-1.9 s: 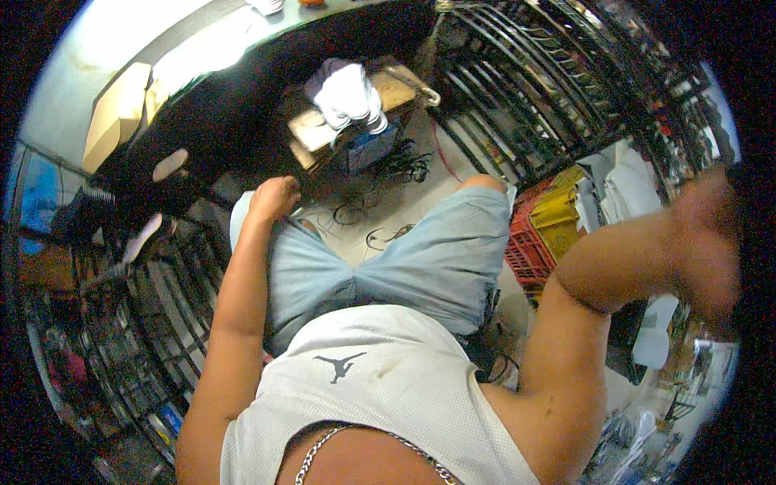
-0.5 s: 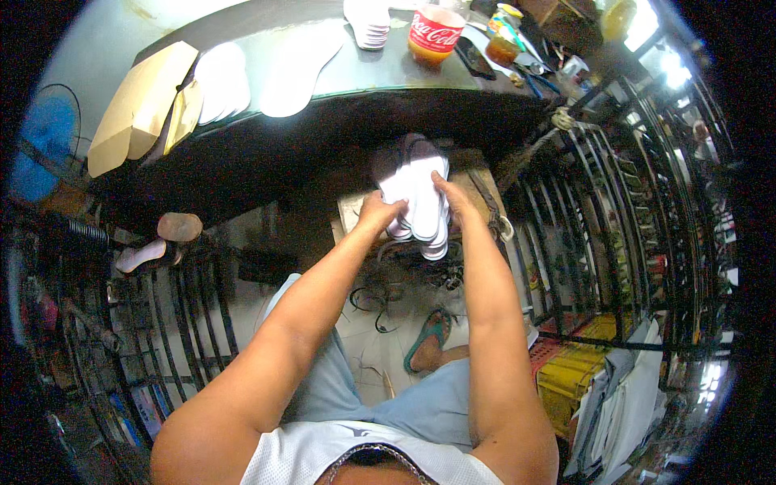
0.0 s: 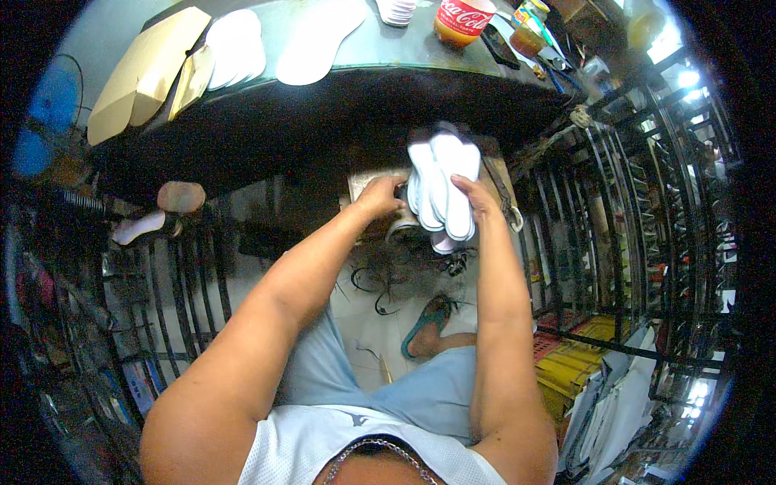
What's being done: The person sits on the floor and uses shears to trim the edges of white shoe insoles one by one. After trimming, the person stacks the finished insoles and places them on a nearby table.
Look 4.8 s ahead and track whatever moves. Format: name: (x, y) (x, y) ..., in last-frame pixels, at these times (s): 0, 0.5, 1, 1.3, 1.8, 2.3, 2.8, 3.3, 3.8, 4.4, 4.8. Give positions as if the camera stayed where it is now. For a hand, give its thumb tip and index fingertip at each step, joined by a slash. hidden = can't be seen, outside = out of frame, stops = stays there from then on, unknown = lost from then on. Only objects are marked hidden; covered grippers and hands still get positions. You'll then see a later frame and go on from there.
stack of white insoles: (443, 184) (501, 212) (518, 207) (430, 191) (433, 135) (435, 152) (427, 156) (407, 160) (325, 10) (245, 27) (274, 37)
left hand: (405, 202)/(406, 182) (409, 249)/(411, 231) (443, 262)/(439, 230) (424, 204)/(418, 172) (414, 192)/(413, 130) (414, 210)/(418, 148) (390, 219)/(399, 152) (308, 193)/(328, 141) (255, 146)/(283, 160) (285, 176)/(293, 180) (287, 203)/(296, 195)
right hand: (451, 176)/(445, 175) (522, 233)/(505, 214) (529, 246)/(523, 221) (427, 215)/(436, 190) (424, 196)/(438, 162) (441, 194)/(442, 180) (438, 200)/(438, 175) (343, 222)/(370, 167) outside (118, 80)/(121, 52) (133, 69)/(126, 62)

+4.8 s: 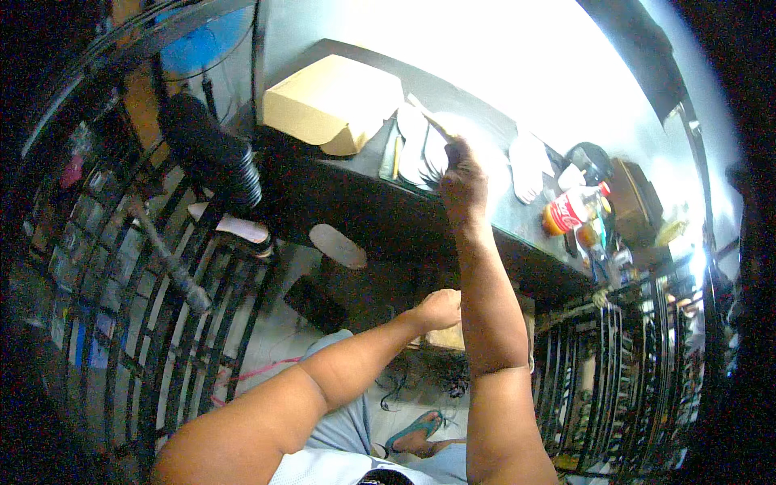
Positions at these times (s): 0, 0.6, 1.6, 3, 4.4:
wooden cutting board: (458, 332) (474, 328) (484, 323) (524, 297) (529, 285)
large metal shears: (532, 348) (532, 348) (532, 348) (534, 319) (496, 318)
left hand: (472, 310)/(466, 305) (483, 329)/(478, 324) (492, 350)/(491, 341) (468, 387)/(459, 386) (476, 301)/(464, 304)
right hand: (450, 158)/(444, 144) (554, 381)/(560, 375) (536, 398)/(537, 387) (545, 311)/(545, 309) (528, 312)/(515, 312)

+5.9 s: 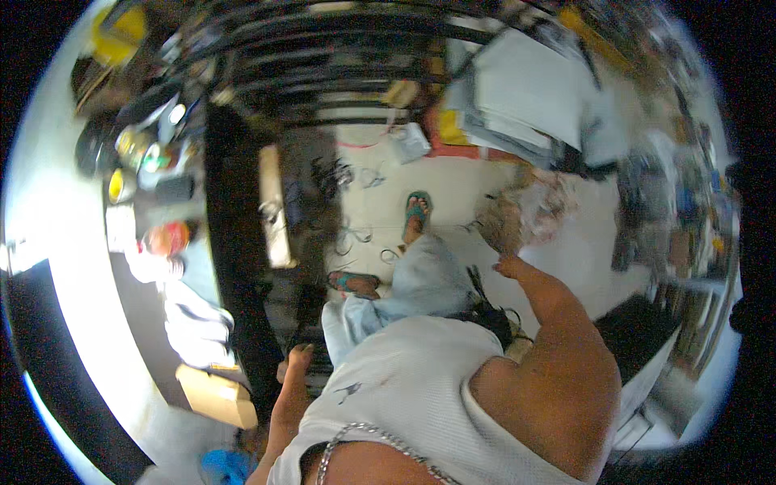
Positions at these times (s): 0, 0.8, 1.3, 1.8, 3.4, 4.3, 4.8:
left hand: (308, 342)/(308, 343) (487, 162)/(480, 162) (641, 226)/(634, 225) (730, 233)/(731, 238) unknown
right hand: (488, 270)/(494, 262) (551, 302)/(540, 303) (617, 273)/(611, 273) (722, 243)/(722, 246) (739, 226)/(741, 223) unknown

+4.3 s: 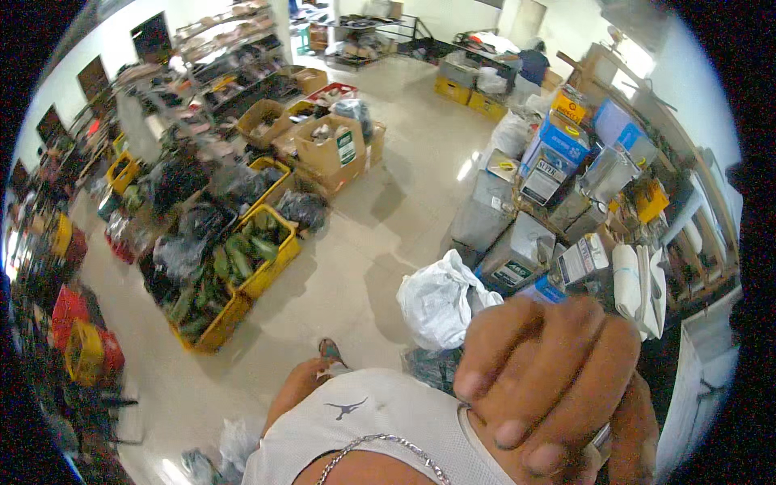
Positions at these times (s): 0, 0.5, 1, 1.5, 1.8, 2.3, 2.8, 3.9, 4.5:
left hand: (332, 381)/(334, 365) (367, 138)/(372, 135) (393, 93)/(395, 94) (440, 62)/(444, 64) (463, 58)/(465, 60) (476, 55)/(477, 56) (517, 65)/(517, 66) (575, 92)/(576, 93) (591, 101)/(593, 102)
right hand: (609, 463)/(595, 470) (419, 29)/(409, 21) (415, 53)/(413, 47) (447, 78)/(450, 80) (466, 71)/(468, 73) (484, 65)/(485, 66) (516, 72)/(516, 74) (572, 93)/(577, 96) (572, 100)/(573, 103)

